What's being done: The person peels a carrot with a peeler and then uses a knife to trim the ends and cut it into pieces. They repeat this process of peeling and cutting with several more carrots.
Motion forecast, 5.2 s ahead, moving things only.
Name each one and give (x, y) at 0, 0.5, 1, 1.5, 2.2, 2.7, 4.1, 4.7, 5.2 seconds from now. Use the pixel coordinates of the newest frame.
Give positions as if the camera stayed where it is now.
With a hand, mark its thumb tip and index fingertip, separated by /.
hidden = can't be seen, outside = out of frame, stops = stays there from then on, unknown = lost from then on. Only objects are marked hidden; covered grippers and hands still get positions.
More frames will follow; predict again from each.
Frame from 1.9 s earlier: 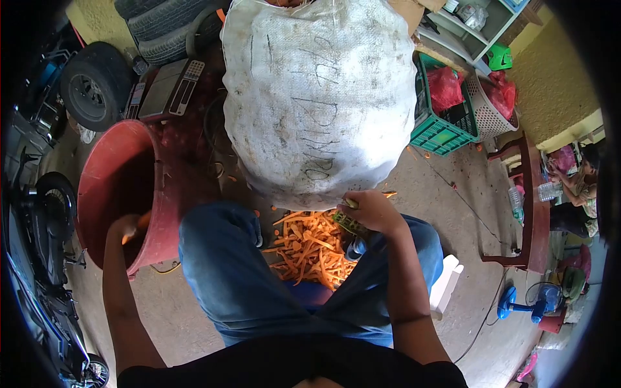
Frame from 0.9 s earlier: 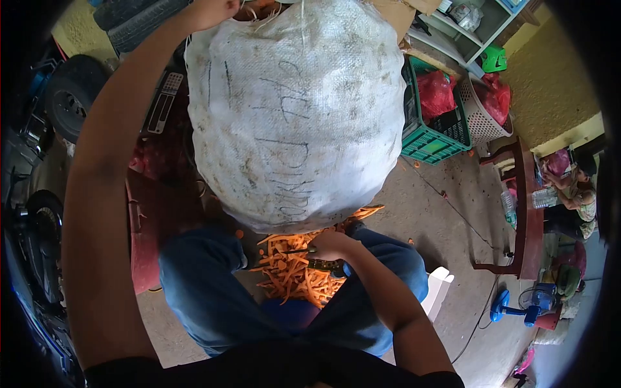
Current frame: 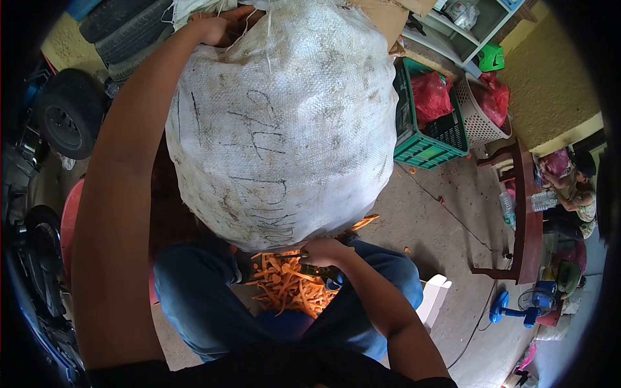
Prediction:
green grater-style peeler: (318, 271) (318, 272) (325, 283) (314, 251) (324, 244) (280, 264) (296, 263) (315, 244) (279, 277)
small green-handled knife: (296, 255) (295, 257) (307, 264) (353, 233) (368, 230) (315, 241) (340, 247) (346, 234) (309, 260)
short thick carrot: hidden (175, 29) (246, 264) (279, 274) (271, 273) (279, 275) (284, 287) (289, 299) (281, 290)
left hand: (228, 37)/(228, 29) (148, 9)/(180, 3) (233, 238)/(256, 242) (271, 256)/(281, 258) (262, 246)/(280, 256) (274, 254)/(288, 258) (281, 267)/(297, 275) (286, 278)/(301, 291) (275, 267)/(292, 272)
right hand: (301, 264)/(306, 255) (300, 265)/(305, 256) (308, 277)/(313, 270) (328, 233)/(320, 223) (349, 224)/(337, 218) (291, 241)/(288, 244) (312, 244)/(308, 247) (331, 226)/(330, 232) (290, 256)/(291, 259)

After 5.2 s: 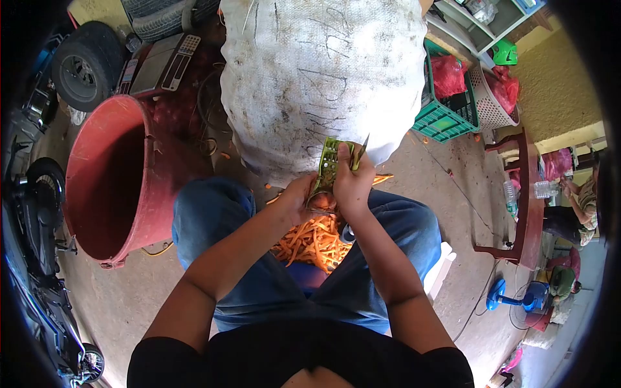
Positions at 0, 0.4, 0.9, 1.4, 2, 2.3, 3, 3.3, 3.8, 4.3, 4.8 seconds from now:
green grater-style peeler: (328, 171) (369, 149) (332, 170) (332, 169) (368, 149) (330, 171) (331, 169) (355, 151) (331, 168) (374, 146) (335, 168)
small green-handled knife: (361, 152) (400, 135) (366, 147) (370, 150) (411, 131) (361, 154) (367, 147) (392, 134) (371, 147) (408, 133) (370, 143)
short thick carrot: (321, 197) (331, 211) (325, 197) (322, 191) (323, 193) (322, 196) (322, 195) (330, 204) (321, 193) (329, 200) (326, 194)
left hand: (318, 171)/(335, 177) (326, 185)/(339, 200) (320, 171)/(333, 178) (321, 167)/(337, 175) (321, 169)/(338, 184) (316, 165)/(335, 172) (318, 165)/(336, 172) (329, 173)/(344, 188) (317, 164)/(335, 172) (330, 173)/(342, 192) (319, 166)/(339, 173)
right hand: (345, 145)/(342, 153) (386, 129)/(380, 139) (347, 143)/(345, 155) (354, 141)/(347, 150) (389, 127)/(379, 136) (347, 145)/(343, 152) (347, 144)/(342, 152) (374, 132)/(368, 139) (349, 142)/(344, 148) (392, 126)/(383, 135) (352, 141)/(349, 148)

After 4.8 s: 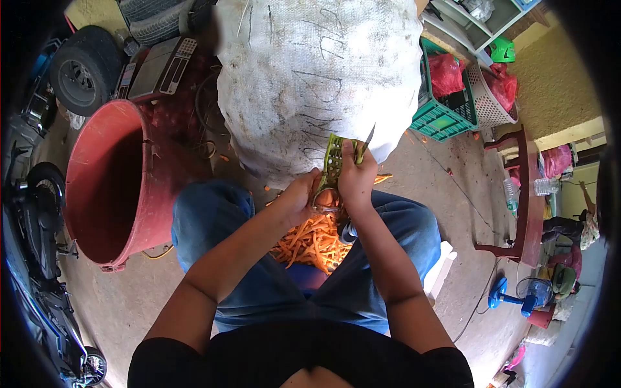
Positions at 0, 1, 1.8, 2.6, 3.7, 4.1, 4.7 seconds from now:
green grater-style peeler: (332, 170) (369, 150) (336, 167) (327, 174) (356, 151) (335, 168) (356, 154)
small green-handled knife: (366, 144) (411, 134) (378, 148) (362, 156) (390, 134) (376, 149) (398, 133)
short thick carrot: (323, 195) (321, 195) (321, 192) (318, 199) (327, 207) (320, 192) (318, 195)
left hand: (316, 168)/(336, 174) (318, 169)/(337, 183) (318, 168)/(339, 177) (314, 172)/(332, 177) (334, 183)/(345, 206) (318, 165)/(337, 181) (318, 170)/(332, 187)
right hand: (348, 142)/(345, 149) (392, 128)/(381, 135) (354, 143)/(349, 149) (342, 148)/(341, 152) (373, 128)/(366, 138) (351, 143)/(344, 151) (374, 129)/(365, 137)

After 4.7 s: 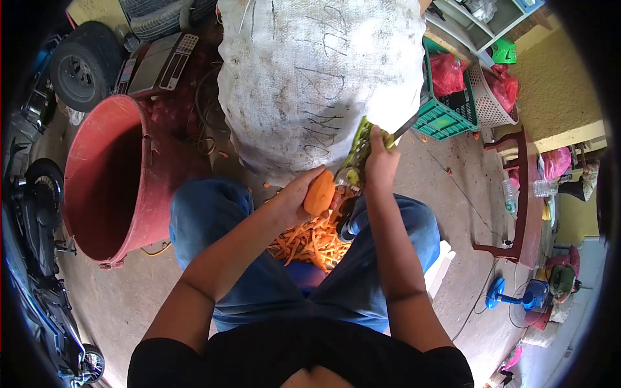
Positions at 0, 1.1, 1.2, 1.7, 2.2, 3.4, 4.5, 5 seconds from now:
green grater-style peeler: (358, 151) (353, 187) (344, 194) (333, 205) (339, 168) (337, 197) (341, 178) (349, 179)
small green-handled knife: (400, 132) (357, 164) (349, 173) (327, 183) (357, 161) (334, 167) (345, 150) (358, 157)
short thick carrot: (319, 193) (306, 164) (307, 165) (315, 174) (335, 222) (306, 165) (321, 213) (221, 158)
left hand: (319, 168)/(334, 185) (314, 180)/(309, 156) (315, 176)/(310, 153) (319, 187)/(319, 163) (344, 234)/(353, 217) (320, 177)/(312, 153) (328, 228)/(337, 202) (235, 162)/(228, 139)
right hand: (376, 127)/(367, 135) (356, 169)/(365, 170) (348, 175)/(358, 175) (333, 188)/(339, 180) (348, 157)/(354, 165) (336, 174)/(343, 166) (342, 156)/(351, 160) (353, 161)/(360, 165)

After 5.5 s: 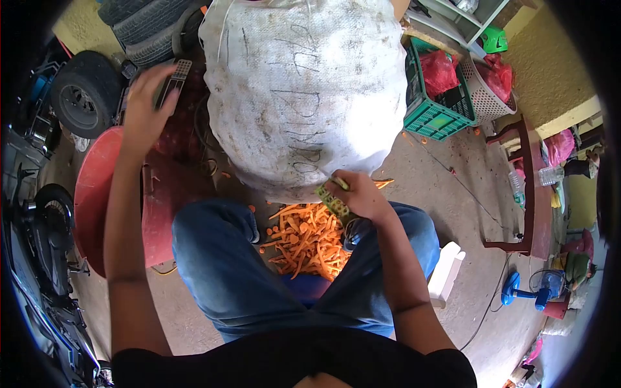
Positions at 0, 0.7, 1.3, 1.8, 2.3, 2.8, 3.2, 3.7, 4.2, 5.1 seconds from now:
green grater-style peeler: (333, 203) (337, 197) (335, 202) (332, 201) (333, 208) (336, 211) (339, 202) (333, 198) (319, 204) hidden
small green-handled knife: (334, 179) (323, 175) (314, 183) (312, 182) (316, 187) (322, 188) (333, 179) (337, 173) (309, 192) (305, 195)
large tapered carrot: hidden hidden hidden outside outside (264, 158) (282, 158) (287, 155) (292, 166) (298, 168)
left hand: (172, 89)/(173, 66) (249, 1)/outside outside outside outside (252, 147)/(286, 156) (266, 150)/(290, 162) (264, 142)/(296, 151) (278, 153)/(301, 162) (281, 158)/(300, 160)
right hand: (329, 186)/(336, 186) (330, 183)/(335, 182) (325, 189)/(326, 186) (321, 188)/(326, 184) (321, 194)/(326, 189) (327, 199)/(330, 192) (333, 191)/(334, 184) (328, 183)/(329, 179) (319, 195)/(319, 182) (321, 195)/(321, 183)

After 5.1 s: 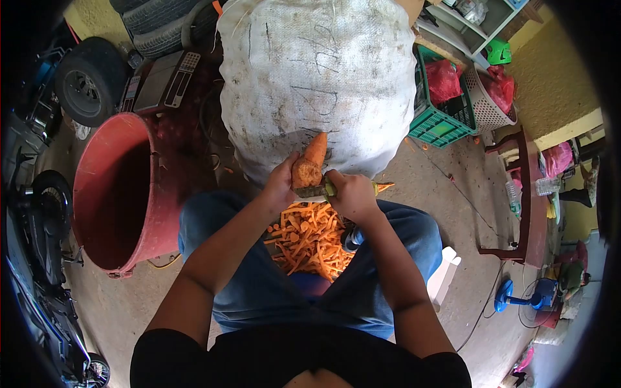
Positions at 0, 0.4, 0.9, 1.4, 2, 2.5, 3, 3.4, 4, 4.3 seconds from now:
green grater-style peeler: hidden hidden hidden hidden hidden (329, 209) (331, 219) (327, 226) (326, 231) (326, 231)
small green-handled knife: (316, 191) (323, 190) (329, 186) (329, 182) (327, 181) (325, 182) (331, 175) (320, 182) (316, 187) (319, 187)
large tapered carrot: (310, 164) (314, 163) (314, 167) (313, 165) (310, 171) (305, 172) (304, 170) (308, 173) stops
left hand: (294, 153)/(313, 157) (295, 154)/(311, 157) (298, 152)/(312, 159) (295, 148)/(310, 159) (299, 156)/(313, 171) (293, 154)/(314, 169) (291, 155)/(311, 168) (298, 152)/(310, 158) (302, 157)/(304, 170) (304, 155)/(310, 168)
right hand: (331, 192)/(333, 180) (333, 188)/(337, 180) (335, 187)/(338, 181) (332, 185)/(338, 178) (329, 186)/(336, 181) (324, 188)/(332, 183) (321, 200)/(322, 200) (310, 207)/(303, 203) (306, 214)/(300, 210) (305, 213)/(299, 206)

